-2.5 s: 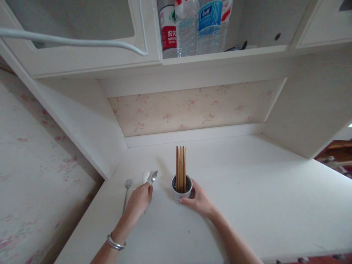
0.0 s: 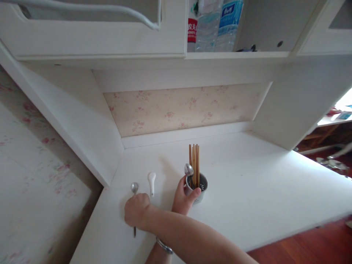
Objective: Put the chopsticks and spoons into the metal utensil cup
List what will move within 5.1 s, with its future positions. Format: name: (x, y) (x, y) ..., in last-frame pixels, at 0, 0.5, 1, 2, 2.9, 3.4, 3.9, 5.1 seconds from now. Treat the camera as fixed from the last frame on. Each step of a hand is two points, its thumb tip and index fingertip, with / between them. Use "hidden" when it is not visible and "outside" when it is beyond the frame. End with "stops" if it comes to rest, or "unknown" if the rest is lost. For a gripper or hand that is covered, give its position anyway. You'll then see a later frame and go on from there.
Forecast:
metal utensil cup: (196, 189) (199, 189) (199, 189) (201, 190) (204, 188) (205, 188) stops
long-handled round metal spoon: (135, 205) (159, 192) (192, 173) (205, 171) stops
white ceramic spoon: (152, 183) (152, 183) (152, 183) (152, 183) (152, 183) (154, 182) (161, 173) (204, 184)

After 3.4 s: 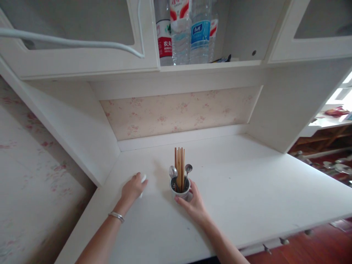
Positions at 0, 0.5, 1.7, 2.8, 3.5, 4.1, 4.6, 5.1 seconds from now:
metal utensil cup: (180, 189) (181, 189) (183, 191) (191, 174) (218, 153) stops
oval metal spoon: (174, 176) (174, 176) (174, 176) (188, 161) (218, 143) stops
long-handled round metal spoon: (187, 175) (187, 175) (187, 175) (201, 162) (229, 145) stops
white ceramic spoon: (142, 183) (147, 175) (182, 184) (192, 170) (222, 149) stops
bunch of wooden chopsticks: (180, 169) (180, 169) (180, 169) (195, 152) (224, 137) stops
left hand: (145, 180)/(142, 177) (148, 170)/(147, 173) (177, 179)/(175, 179) (169, 185)/(164, 195) stops

